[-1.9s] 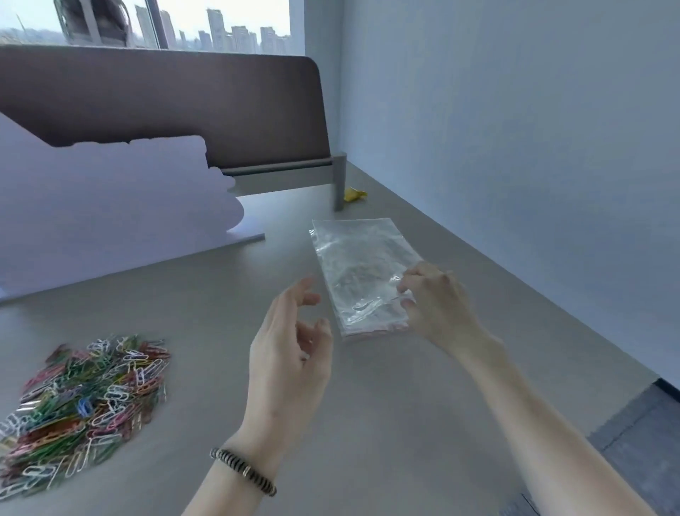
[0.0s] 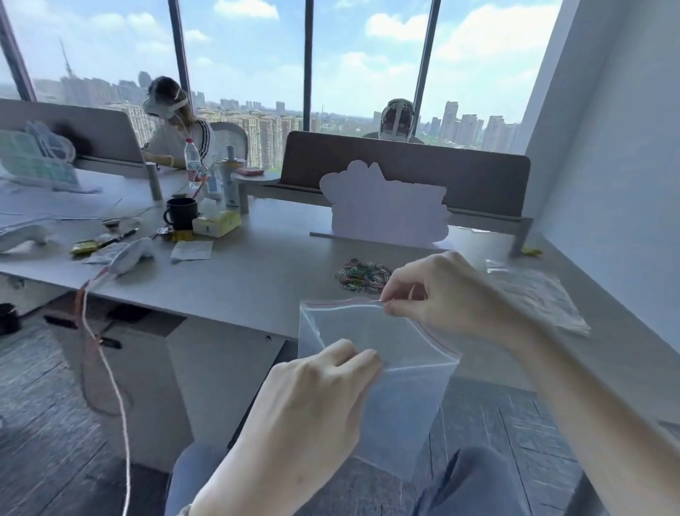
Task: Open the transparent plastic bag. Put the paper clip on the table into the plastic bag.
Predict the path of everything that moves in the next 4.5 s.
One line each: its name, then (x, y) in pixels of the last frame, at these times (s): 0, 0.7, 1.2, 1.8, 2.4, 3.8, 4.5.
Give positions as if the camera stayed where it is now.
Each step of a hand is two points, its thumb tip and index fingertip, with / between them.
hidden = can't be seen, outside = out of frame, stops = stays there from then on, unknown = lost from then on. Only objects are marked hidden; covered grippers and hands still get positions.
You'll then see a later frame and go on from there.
clear zip plastic bag: (382, 383) (342, 416) (351, 392) (351, 385) (344, 401) (334, 395) (326, 386)
pile of colorful paper clips: (363, 277) (363, 277) (363, 277) (350, 278) (338, 309) (326, 308) (320, 309)
left hand: (364, 403)/(372, 391) (343, 394)/(333, 403) (348, 383)/(343, 390) (346, 372)/(344, 381) (338, 381)/(339, 379) (331, 371)/(329, 374) (322, 371)/(321, 371)
right hand: (384, 308)/(384, 307) (368, 313)/(368, 313) (375, 271)/(388, 272) (351, 281)/(354, 280) (377, 301)/(372, 310) (362, 317)/(344, 315) (331, 341)/(315, 333)

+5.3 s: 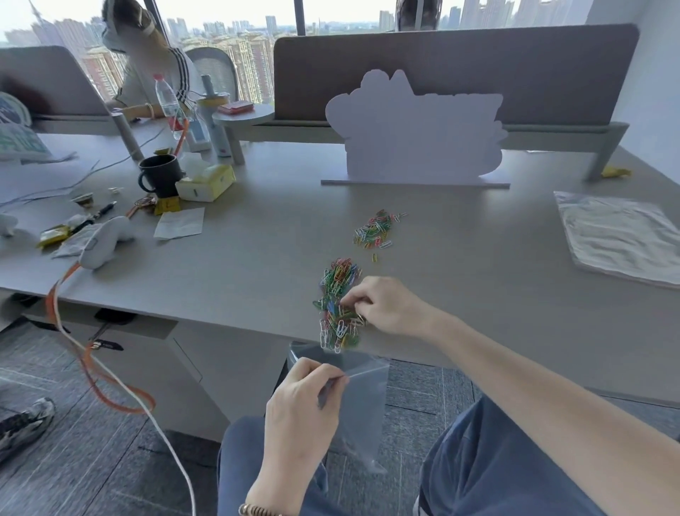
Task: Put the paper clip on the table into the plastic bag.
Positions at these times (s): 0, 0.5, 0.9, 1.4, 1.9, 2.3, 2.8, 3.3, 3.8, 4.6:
clear zip plastic bag: (353, 406) (347, 407) (340, 400) (329, 398) (321, 399) (313, 393) (308, 395) (307, 393) (301, 390) (346, 392)
pile of colorful paper clips: (340, 301) (335, 283) (336, 281) (310, 323) (313, 306) (304, 317) (370, 230) stops
left hand: (345, 381)/(344, 383) (337, 378)/(337, 381) (330, 376)/(328, 377) (319, 370)/(318, 369) (314, 374)/(313, 375) (307, 371)/(306, 369) (301, 370)/(301, 368) (300, 371)/(298, 371) (295, 372)/(292, 374) (344, 381)/(344, 382)
right hand: (359, 300)/(343, 303) (368, 286)/(351, 286) (360, 268)/(342, 263) (343, 318)/(312, 318) (355, 266)/(338, 261) (322, 293)/(298, 298) (353, 289)/(326, 293) (337, 304)/(304, 309) (312, 307)/(276, 298) (386, 239)/(393, 225)

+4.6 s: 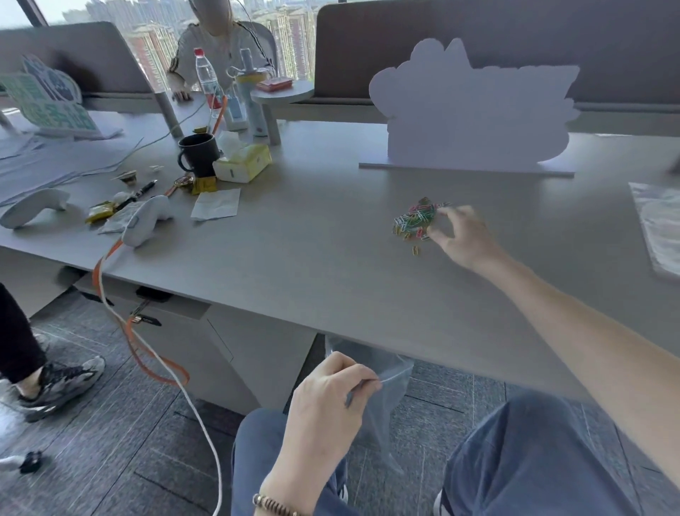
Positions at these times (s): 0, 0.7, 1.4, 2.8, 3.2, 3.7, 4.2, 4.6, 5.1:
clear zip plastic bag: (380, 396) (400, 385) (406, 394) (390, 401) (378, 398) (372, 402) (365, 400) (354, 396) (348, 395)
pile of colorful paper clips: (415, 221) (410, 226) (385, 294) (367, 310) (362, 306) (344, 319) (338, 312) (329, 319) (321, 328)
left hand: (379, 383)/(379, 385) (397, 369)/(398, 371) (402, 388)/(402, 388) (382, 370)/(383, 372) (371, 369)/(371, 372) (365, 366)/(365, 366) (353, 368)/(357, 369) (343, 365)/(345, 365) (336, 365)/(338, 366)
right hand: (429, 231)/(437, 215) (391, 208)/(391, 207) (376, 271)/(359, 269) (401, 327)/(375, 322) (411, 270)/(393, 258) (384, 330)/(358, 325) (374, 276)/(356, 268) (369, 329)/(333, 327) (358, 315)/(320, 316)

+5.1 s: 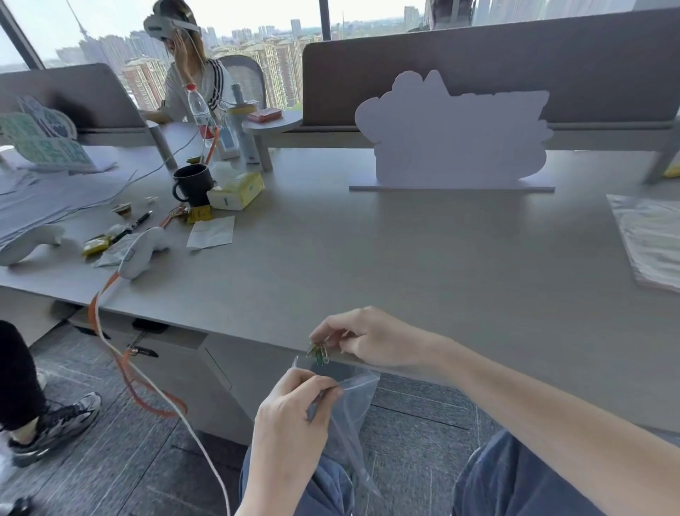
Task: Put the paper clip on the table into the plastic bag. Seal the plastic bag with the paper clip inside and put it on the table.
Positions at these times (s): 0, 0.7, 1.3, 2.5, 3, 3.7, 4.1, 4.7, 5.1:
clear zip plastic bag: (348, 420) (313, 451) (413, 381) (465, 162) (465, 167) (465, 164) (466, 168) (465, 172) (463, 175)
pile of colorful paper clips: (319, 353) (363, 407) (442, 504) (457, 205) (459, 212) (456, 212) (455, 215) (456, 223) (454, 226)
left hand: (335, 390)/(337, 392) (289, 417)/(288, 423) (337, 317)/(334, 288) (437, 88)/(425, 64) (455, 96)/(452, 74) (452, 92)/(454, 56) (455, 99)/(455, 95) (455, 102)/(454, 97) (463, 106)/(465, 100)
right hand: (355, 339)/(318, 342) (306, 410)/(299, 407) (516, 263)/(520, 262) (542, 81)/(538, 56) (531, 87)/(530, 55) (506, 89)/(510, 87) (491, 89)/(495, 88) (480, 98)/(485, 99) (474, 98)/(478, 103)

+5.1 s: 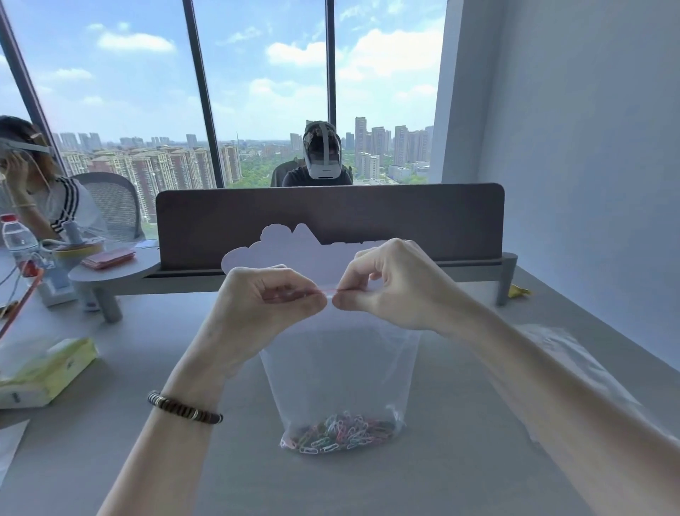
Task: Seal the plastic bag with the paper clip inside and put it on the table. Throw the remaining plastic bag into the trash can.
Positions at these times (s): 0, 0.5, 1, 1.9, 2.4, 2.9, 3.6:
clear zip plastic bag: (340, 367) (332, 346) (351, 355) (400, 370) (400, 370) hidden hidden
pile of colorful paper clips: (340, 433) (336, 425) (337, 429) (365, 418) (365, 418) hidden hidden
stack of clear plastic bags: (563, 367) (563, 367) (563, 367) (580, 405) outside outside outside
left hand: (323, 304)/(323, 301) (289, 268)/(288, 248) (356, 261)/(366, 249) (530, 369)/(517, 372) (600, 392)/(603, 391) outside outside
right hand: (332, 297)/(338, 303) (365, 264)/(371, 264) (440, 288)/(443, 263) (609, 367)/(610, 362) outside outside outside

